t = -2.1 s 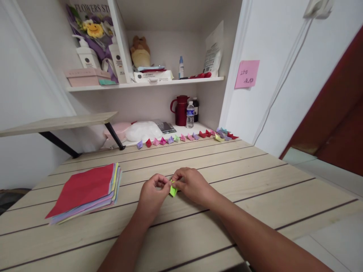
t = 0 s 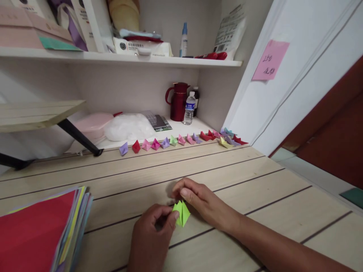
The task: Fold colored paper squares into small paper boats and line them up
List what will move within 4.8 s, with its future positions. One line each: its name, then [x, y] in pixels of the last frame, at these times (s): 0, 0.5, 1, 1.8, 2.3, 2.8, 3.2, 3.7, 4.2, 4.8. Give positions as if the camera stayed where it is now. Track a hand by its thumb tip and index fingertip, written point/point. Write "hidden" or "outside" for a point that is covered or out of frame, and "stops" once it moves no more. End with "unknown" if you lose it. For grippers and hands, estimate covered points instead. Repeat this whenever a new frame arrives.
lime green folded paper boat: [181, 214] [178, 207] [177, 210] [170, 217] [177, 220] [175, 220] [174, 221] [166, 223] [169, 226] [171, 232]
left hand: [176, 213]/[176, 218] [175, 207]/[174, 210] [172, 209]/[174, 216] [161, 221]/[168, 211] [164, 227]/[173, 212] [170, 228]/[171, 225] [169, 224]/[169, 222] [169, 235]/[167, 224] [165, 238]/[164, 229] [165, 238]/[169, 229]
right hand: [182, 190]/[176, 199] [182, 223]/[172, 184] [184, 215]/[177, 214] [181, 219]/[174, 220] [185, 206]/[177, 200] [185, 229]/[171, 196] [181, 218]/[169, 214] [175, 228]/[174, 225] [178, 227]/[168, 222] [177, 232]/[173, 230]

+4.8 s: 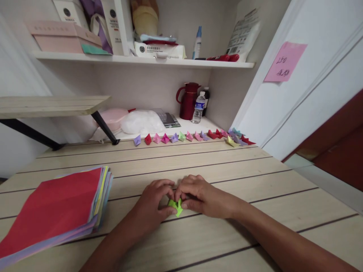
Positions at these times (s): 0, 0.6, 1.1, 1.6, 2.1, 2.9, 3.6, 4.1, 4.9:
lime green folded paper boat: [177, 207] [177, 207] [175, 198] [180, 183] [171, 183] [177, 187] [175, 187] [178, 186] [179, 188]
left hand: [172, 212]/[175, 204] [172, 206]/[174, 201] [176, 193]/[178, 190] [177, 195]/[176, 181] [172, 182]/[170, 183] [176, 186]/[174, 185] [173, 185]/[172, 185] [174, 185]/[174, 186] [178, 187]/[176, 180]
right hand: [182, 207]/[179, 205] [183, 203]/[183, 202] [184, 201]/[178, 195] [190, 187]/[185, 192] [184, 190]/[181, 167] [186, 189]/[187, 179] [182, 188]/[183, 188] [187, 186]/[183, 190] [184, 191]/[179, 186]

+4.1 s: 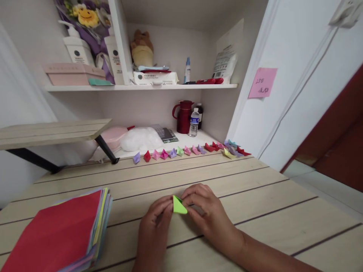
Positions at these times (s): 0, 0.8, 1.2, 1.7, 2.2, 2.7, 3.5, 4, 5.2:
lime green folded paper boat: [179, 206] [180, 208] [180, 215] [186, 214] [185, 216] [182, 215] [184, 215] [185, 214] [183, 213]
left hand: [175, 205]/[175, 206] [179, 207]/[176, 199] [168, 198]/[165, 192] [172, 205]/[170, 200] [174, 215]/[178, 213] [180, 221]/[184, 211] [178, 216]/[182, 217] [178, 216]/[182, 219] [180, 219]/[184, 214]
right hand: [187, 205]/[184, 211] [186, 211]/[180, 206] [183, 212]/[178, 199] [195, 213]/[186, 197] [194, 216]/[183, 205] [193, 219]/[181, 205] [193, 224]/[180, 204] [191, 217]/[186, 209] [189, 216]/[193, 215]

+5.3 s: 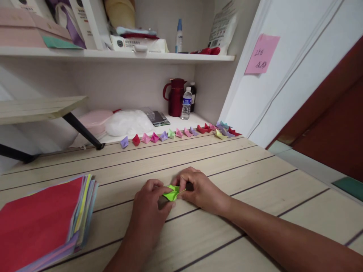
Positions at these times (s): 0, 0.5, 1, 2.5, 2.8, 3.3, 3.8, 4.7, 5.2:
left hand: [169, 203]/[173, 193] [169, 197]/[174, 199] [169, 196]/[175, 197] [164, 191]/[169, 193] [164, 194]/[169, 197] [165, 193]/[169, 202] [168, 192]/[170, 189] [167, 192]/[166, 202] [156, 197]/[176, 190]
right hand: [180, 194]/[183, 194] [176, 195]/[184, 191] [173, 198]/[173, 188] [177, 187]/[179, 191] [176, 190]/[171, 179] [174, 194]/[174, 191] [175, 191]/[176, 193] [176, 192]/[177, 192] [180, 188]/[183, 189]

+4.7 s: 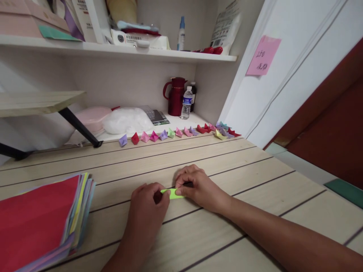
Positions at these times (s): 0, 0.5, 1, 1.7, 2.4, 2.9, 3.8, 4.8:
lime green folded paper boat: [173, 194] [177, 188] [180, 188] [178, 189] [179, 188] [179, 188] [180, 189] [171, 191]
left hand: [167, 192]/[166, 203] [155, 197]/[177, 190] [153, 202]/[178, 194] [158, 204]/[179, 195] [155, 213]/[178, 192] [152, 210]/[176, 187] [156, 198]/[159, 176] [156, 200]/[164, 193]
right hand: [177, 192]/[177, 193] [180, 188]/[183, 189] [179, 188]/[178, 171] [186, 226]/[180, 190] [198, 238]/[184, 194] [199, 234]/[184, 194] [184, 207]/[184, 182] [187, 191]/[178, 174]

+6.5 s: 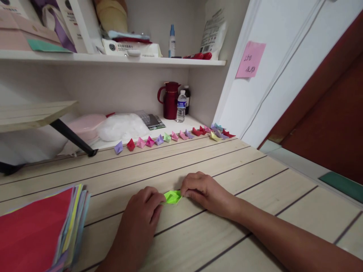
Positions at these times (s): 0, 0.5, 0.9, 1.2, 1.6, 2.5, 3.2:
left hand: [158, 204]/[166, 203] [161, 207]/[167, 204] [157, 206]/[164, 208] [159, 210]/[166, 211] [160, 207]/[168, 211] [164, 210]/[172, 215] [166, 206]/[173, 209]
right hand: [184, 192]/[182, 198] [184, 193]/[181, 198] [185, 194]/[182, 200] [185, 196]/[181, 193] [186, 194]/[180, 189] [181, 198]/[180, 204] [193, 186]/[185, 182]

